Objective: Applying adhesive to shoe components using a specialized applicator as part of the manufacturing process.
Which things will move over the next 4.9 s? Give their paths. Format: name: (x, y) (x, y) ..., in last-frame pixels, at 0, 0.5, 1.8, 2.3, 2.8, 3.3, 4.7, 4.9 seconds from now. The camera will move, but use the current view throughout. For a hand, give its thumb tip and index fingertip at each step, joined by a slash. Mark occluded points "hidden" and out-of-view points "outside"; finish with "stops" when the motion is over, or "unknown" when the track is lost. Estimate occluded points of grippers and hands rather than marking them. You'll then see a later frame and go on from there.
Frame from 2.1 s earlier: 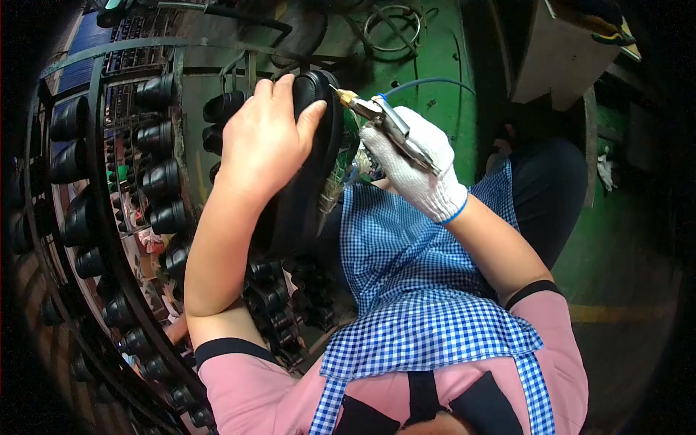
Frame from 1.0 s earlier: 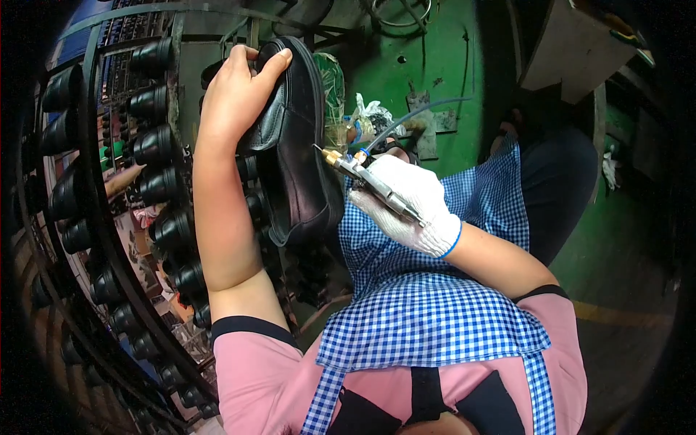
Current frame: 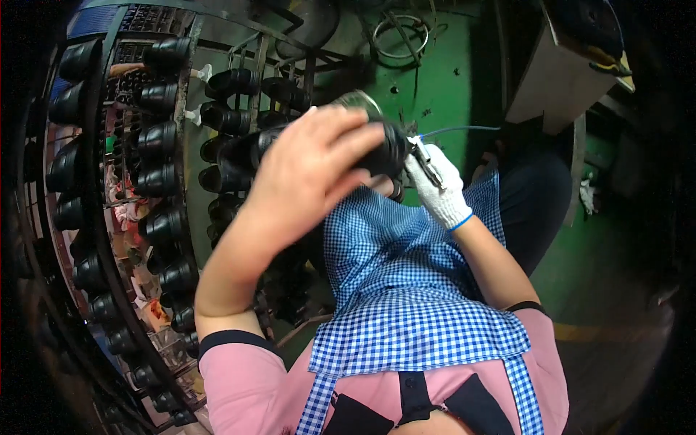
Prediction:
metal adhesive applicator gun: (424, 163) (413, 165) (392, 203) (437, 192) (448, 166) (450, 148) (415, 143) (417, 150)
black leather shoe: (343, 150) (306, 149) (303, 168) (307, 174) (313, 173) (333, 147) hidden hidden
tape-wrapped rotating shoe stand: (357, 105) (338, 159) (349, 141) stops
left hand: (364, 177)/(375, 131) (304, 179)/(286, 148) (288, 135)/(274, 140) (278, 136)/(271, 130) (258, 184)/(255, 170) (311, 216)/(303, 200) unknown
right hand: (404, 161)/(406, 148) (392, 163)/(392, 170) (367, 216)/(377, 208) (408, 203)/(409, 187) (434, 167)/(431, 152) (430, 145)/(428, 132) (397, 150)/(397, 108) (394, 159)/(399, 115)

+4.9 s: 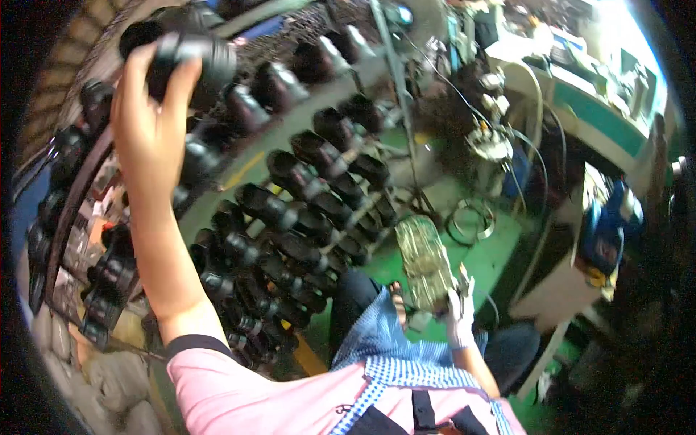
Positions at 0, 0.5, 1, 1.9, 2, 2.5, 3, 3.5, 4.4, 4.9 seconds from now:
metal adhesive applicator gun: (462, 294) (452, 297) (450, 315) (455, 334) (457, 336) (477, 311) (455, 273) (447, 307) (468, 336) (484, 304)
black leather shoe: (187, 63) (412, 253) (411, 257) (414, 260) (416, 260) (446, 261) (407, 255) (401, 258) (426, 264) (442, 264)
tape-wrapped rotating shoe stand: (425, 263) (425, 263) (432, 269) (433, 264) (434, 264) (464, 254) (429, 271) (438, 255) (446, 256) (441, 261)
left hand: (196, 63)/(171, 51) (407, 312)/(405, 298) (389, 308)/(414, 304) (396, 304)/(423, 300) (400, 303)/(429, 297) (451, 270)/(468, 242) (448, 214)/(432, 184) (362, 306)/(384, 276) (420, 299)/(452, 282) (447, 275)/(472, 247)
right hand: (448, 292)/(462, 269) (438, 302)/(455, 280) (441, 313)/(441, 304) (440, 336)/(445, 335) (441, 337)/(448, 335) (461, 309)/(468, 305) (443, 269)/(448, 261) (434, 306)/(441, 302) (454, 339)/(464, 330) (469, 303)/(477, 295)

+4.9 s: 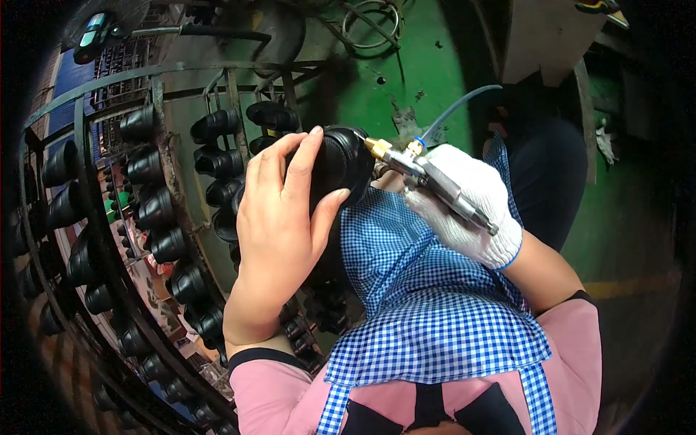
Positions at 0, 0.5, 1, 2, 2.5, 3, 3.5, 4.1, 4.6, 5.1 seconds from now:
metal adhesive applicator gun: (433, 181) (414, 150) (362, 174) (369, 260) (408, 189) (445, 170) (456, 215) (455, 213) (455, 214) (457, 179)
black leather shoe: (324, 172) (317, 149) (283, 183) (283, 184) (283, 179) (315, 183) (306, 193) (305, 193) hidden hidden
tape-wrapped rotating shoe stand: (317, 172) (320, 183) (323, 192) (316, 185) (316, 185) (341, 144) (289, 163) stops
left hand: (335, 192)/(320, 130) (321, 149)/(291, 105) (279, 115)/(241, 109) (265, 108)/(228, 111) (271, 106)/(232, 105) (343, 211)/(333, 154) (339, 230)/(339, 177) (341, 229)/(338, 177) unknown
right hand: (404, 199)/(408, 177) (381, 171)/(385, 149) (344, 185)/(347, 170) (358, 269)/(363, 256) (385, 203)/(386, 184) (423, 174)/(421, 165) (432, 237)/(430, 220) (425, 234)/(427, 214) (424, 235)/(426, 220) (430, 192)/(421, 159)

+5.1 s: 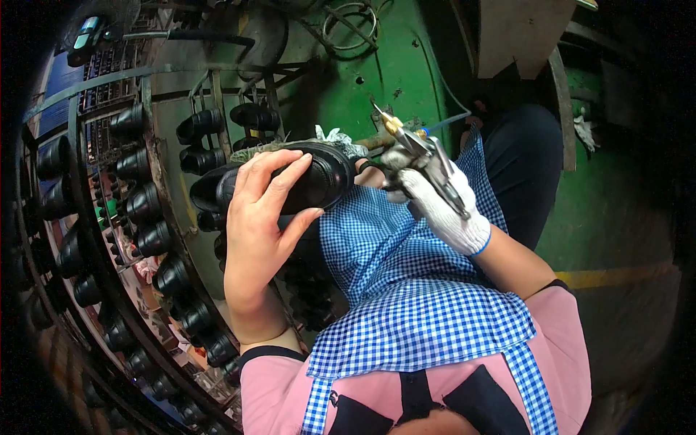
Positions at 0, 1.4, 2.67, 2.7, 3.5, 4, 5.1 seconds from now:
metal adhesive applicator gun: (426, 161) (414, 176) (410, 120) (409, 119) (375, 121) (369, 142) (364, 163)
black leather shoe: hidden (279, 186) (272, 172) (263, 187) (63, 321) (66, 330) hidden
tape-wrapped rotating shoe stand: (263, 148) (270, 150) (302, 254) stops
right hand: (400, 173)/(392, 144) (391, 190)/(393, 171) (388, 125)/(390, 103) (384, 124)/(386, 101) (357, 143)/(353, 94) (350, 170)/(349, 109) (363, 175)/(361, 163)

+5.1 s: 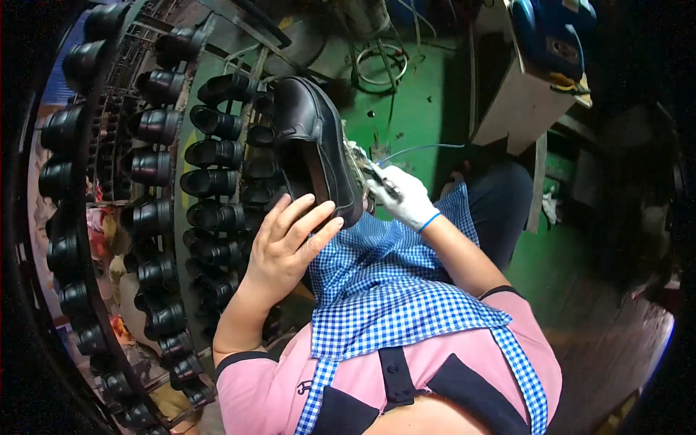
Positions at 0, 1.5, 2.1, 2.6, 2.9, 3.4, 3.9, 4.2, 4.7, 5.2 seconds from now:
metal adhesive applicator gun: (375, 176) (428, 225) (430, 155) (383, 123) (365, 146) (373, 190) (388, 219) (411, 227) (435, 223) (432, 175)
black leather shoe: (313, 150) (325, 152) (355, 124) (301, 149) (292, 154) (291, 156) (291, 156) (301, 165) (318, 161) (355, 141)
tape-wrapped rotating shoe stand: (353, 169) (351, 143) (343, 152) (335, 160) (338, 157) (340, 138) (340, 138) (343, 138) (352, 124) (370, 100)
left hand: (317, 237)/(338, 219) (338, 208)/(366, 190) (369, 119)/(366, 86) (331, 76)/(302, 60) (321, 73)/(284, 61) (250, 187)/(234, 162) (288, 243)/(277, 213) (314, 231)/(316, 204) (342, 200)/(363, 159) (360, 149)/(368, 103)
right hand: (373, 185)/(372, 176) (405, 236)/(415, 227) (404, 160)/(408, 149) (360, 128)/(366, 123) (347, 150)/(353, 134) (348, 200)/(352, 182) (368, 232)/(374, 219) (393, 239)/(401, 228) (411, 231)/(420, 217) (406, 178)/(414, 169)

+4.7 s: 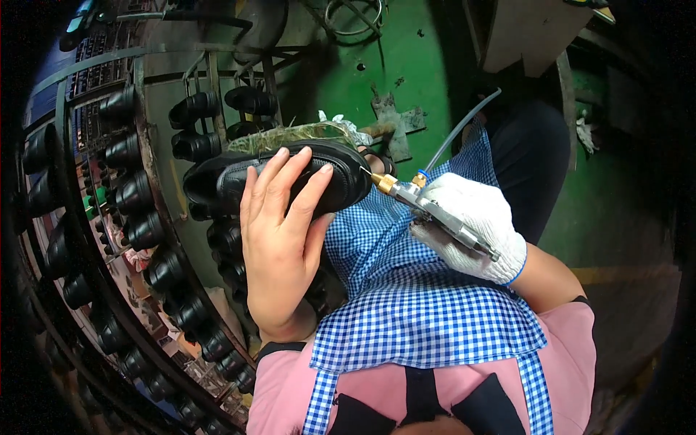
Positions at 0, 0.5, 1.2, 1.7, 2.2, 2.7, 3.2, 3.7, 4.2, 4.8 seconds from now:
metal adhesive applicator gun: (437, 214) (420, 155) (358, 133) (353, 169) (366, 214) (392, 254) (426, 150) (378, 155) (383, 149) (388, 140)
black leather shoe: (281, 179) (316, 136) (272, 164) (270, 174) (273, 173) (277, 174) (254, 170) (34, 287) hidden hidden
tape-wrapped rotating shoe stand: (288, 136) (301, 93) (309, 196) (321, 199) (312, 153) stops
left hand: (320, 216)/(323, 167) (318, 152)/(303, 97) (279, 94)/(240, 79) (255, 86)/(216, 90) (244, 84)/(206, 95) (245, 87)/(205, 95) (295, 246)/(270, 233) (86, 301)/(73, 312) unknown
right hand: (409, 230)/(418, 210) (386, 169)/(395, 153) (333, 149)/(338, 130) (332, 180)/(336, 166) (351, 224)/(355, 210) (377, 268)/(380, 251) (403, 156)/(395, 137) (357, 177)/(358, 117) (364, 172)/(363, 110) (373, 166)/(373, 111)

